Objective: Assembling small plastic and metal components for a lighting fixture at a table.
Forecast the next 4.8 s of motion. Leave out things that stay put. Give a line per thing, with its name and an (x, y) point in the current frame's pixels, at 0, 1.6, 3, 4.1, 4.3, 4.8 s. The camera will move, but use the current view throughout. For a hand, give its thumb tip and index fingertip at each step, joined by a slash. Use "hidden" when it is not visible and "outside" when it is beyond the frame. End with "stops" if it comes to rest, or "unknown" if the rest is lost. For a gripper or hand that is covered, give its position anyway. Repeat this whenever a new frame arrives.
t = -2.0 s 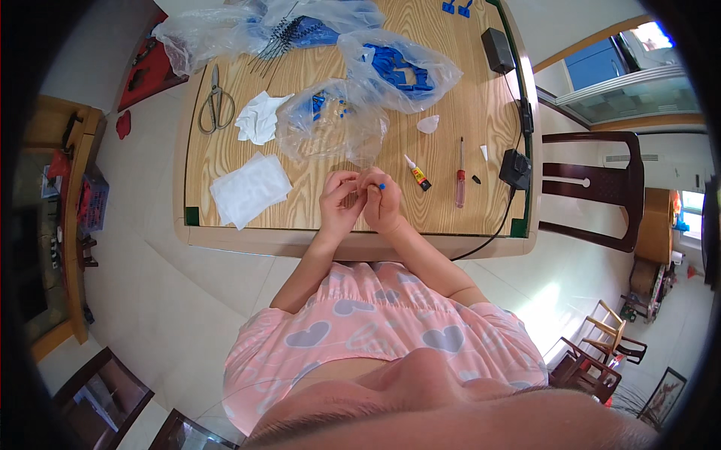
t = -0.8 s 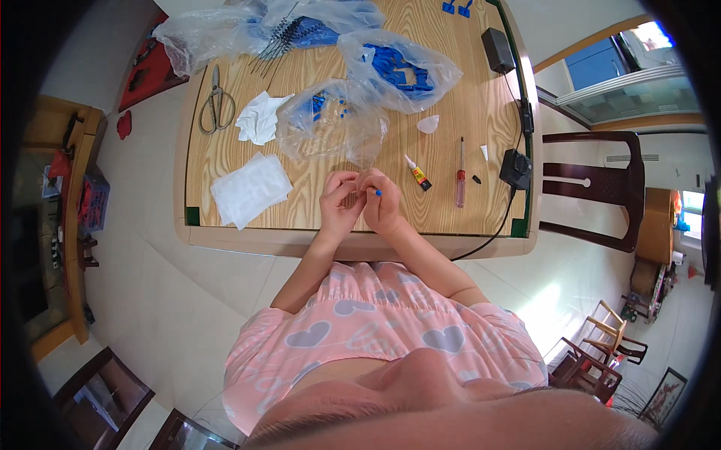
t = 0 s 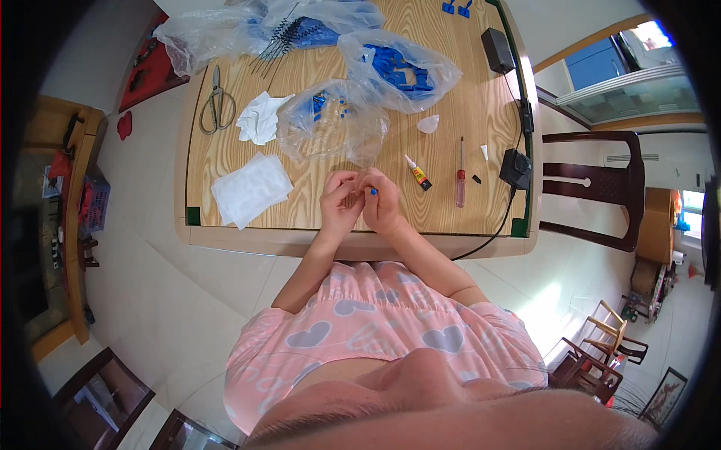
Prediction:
black coiled wire antenna with blue base and tip: (373, 191) (369, 192) (370, 192) (368, 194) (373, 181) (377, 147)
right hand: (361, 187)/(360, 186) (366, 184)/(361, 187) (360, 188)/(360, 186) (360, 190)/(360, 189) (370, 186)/(366, 180) (382, 139)/(374, 126)

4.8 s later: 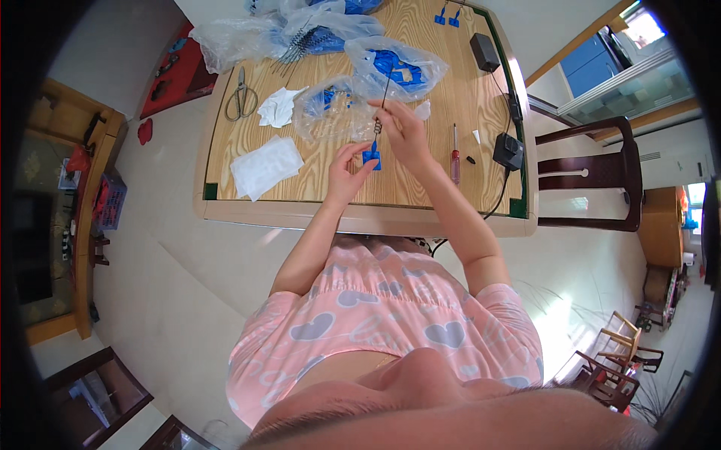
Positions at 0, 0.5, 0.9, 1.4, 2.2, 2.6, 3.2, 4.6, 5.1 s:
black coiled wire antenna with blue base and tip: (377, 126) (364, 99) (372, 94) (376, 93) (375, 90) (378, 94) (387, 98) (384, 98) (379, 106)
left hand: (374, 162)/(368, 147) (364, 138)/(367, 133) (366, 137)/(373, 134) (366, 137)/(362, 135) (367, 141)/(366, 138) (371, 143)/(370, 141) (375, 150)/(376, 144) (369, 146)/(379, 140) (371, 142)/(376, 138)
right hand: (379, 114)/(373, 105) (356, 73)/(355, 67) (363, 68)/(363, 61) (374, 80)/(373, 76) (374, 112)/(372, 108) (371, 133)/(367, 130) (383, 116)/(380, 113) (380, 117)/(383, 109) (375, 121)/(378, 115)

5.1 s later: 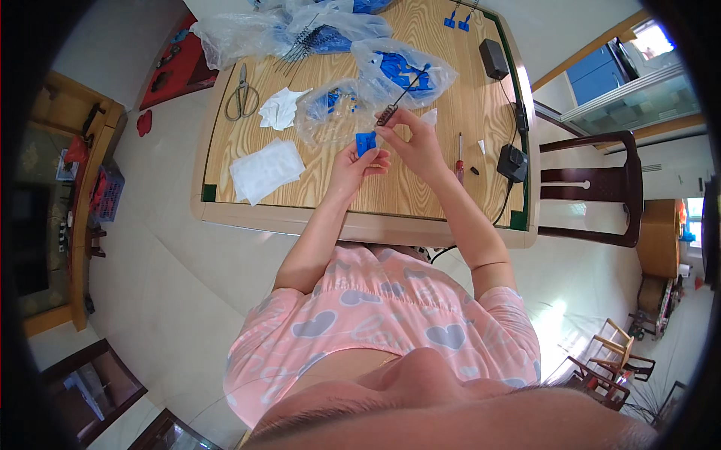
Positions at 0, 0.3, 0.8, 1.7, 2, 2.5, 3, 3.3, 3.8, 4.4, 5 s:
black coiled wire antenna with blue base and tip: (386, 115) (393, 110) (393, 108) (417, 86) (474, 12) outside (450, 4) (443, 9) stops
left hand: (375, 149)/(380, 145) (377, 153)/(375, 139) (384, 153)/(382, 141) (383, 158)/(372, 134) (374, 169)/(375, 159) (372, 184)/(376, 172) (371, 187)/(375, 175) (371, 181)/(374, 170) (358, 172)/(359, 163) (272, 177)/(265, 160) (279, 131)/(276, 115)
right hand: (381, 129)/(384, 122) (382, 128)/(385, 120) (383, 127)/(383, 117) (409, 96)/(411, 89) (464, 16)/(467, 16) (445, 4)/(450, 5) (447, 8)/(453, 9) (457, 15)/(452, 13) (405, 55)/(394, 44) (287, 187)/(278, 160) (290, 148)/(287, 139)

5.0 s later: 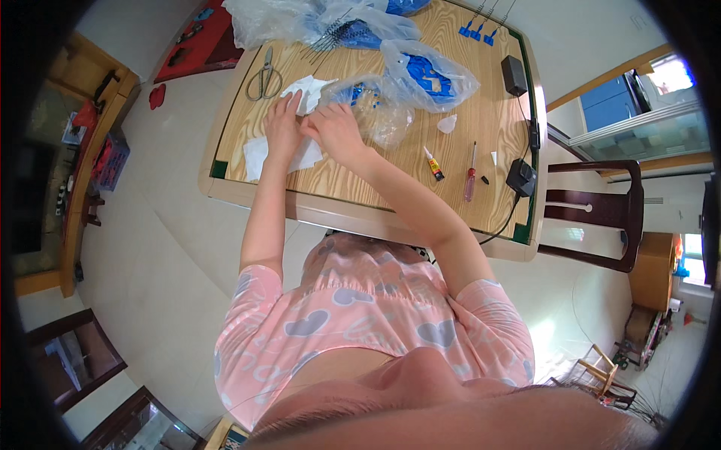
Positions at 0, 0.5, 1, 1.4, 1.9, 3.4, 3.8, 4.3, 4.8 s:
blue square plastic plate with round hole: hidden hidden hidden hidden hidden (416, 139) (405, 174) stops
left hand: (302, 115)/(301, 99) (300, 115)/(303, 99) (302, 119)/(300, 100) (354, 93)/(351, 75) (419, 76)/(422, 73) (371, 162)/(372, 151) (385, 182)/(385, 158) (396, 184)/(398, 159) (399, 183)/(406, 165)
right hand: (311, 133)/(310, 124) (312, 105)/(311, 98) (320, 122)/(314, 105) (414, 141)/(414, 129) (434, 81)/(432, 72) (422, 137)/(423, 127) (411, 174)/(415, 166) (435, 173)/(442, 168) (437, 173)/(441, 173)

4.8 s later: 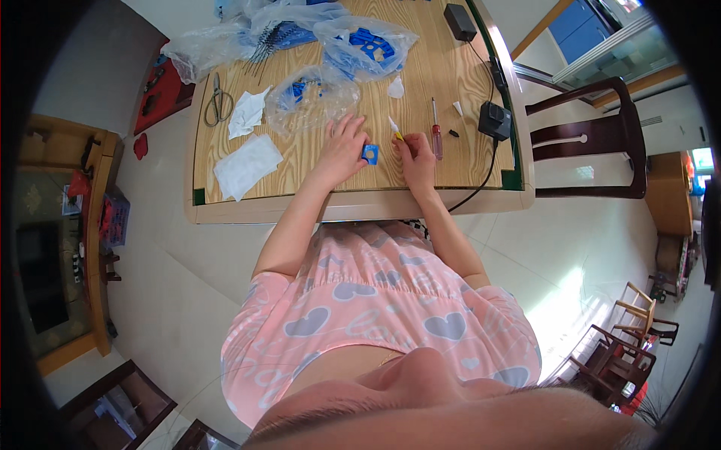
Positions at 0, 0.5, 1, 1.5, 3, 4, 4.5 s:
small yellow glue tube: (398, 134) (381, 142) (383, 139) (382, 150) stops
left hand: (364, 162)/(365, 143) (368, 161)/(368, 146) (359, 159)/(370, 155) (346, 157)/(363, 156) stops
right hand: (399, 141)/(403, 140) (384, 148)/(389, 146) (383, 146)/(389, 145) (393, 154)/(393, 146) (390, 156)/(392, 150) unknown

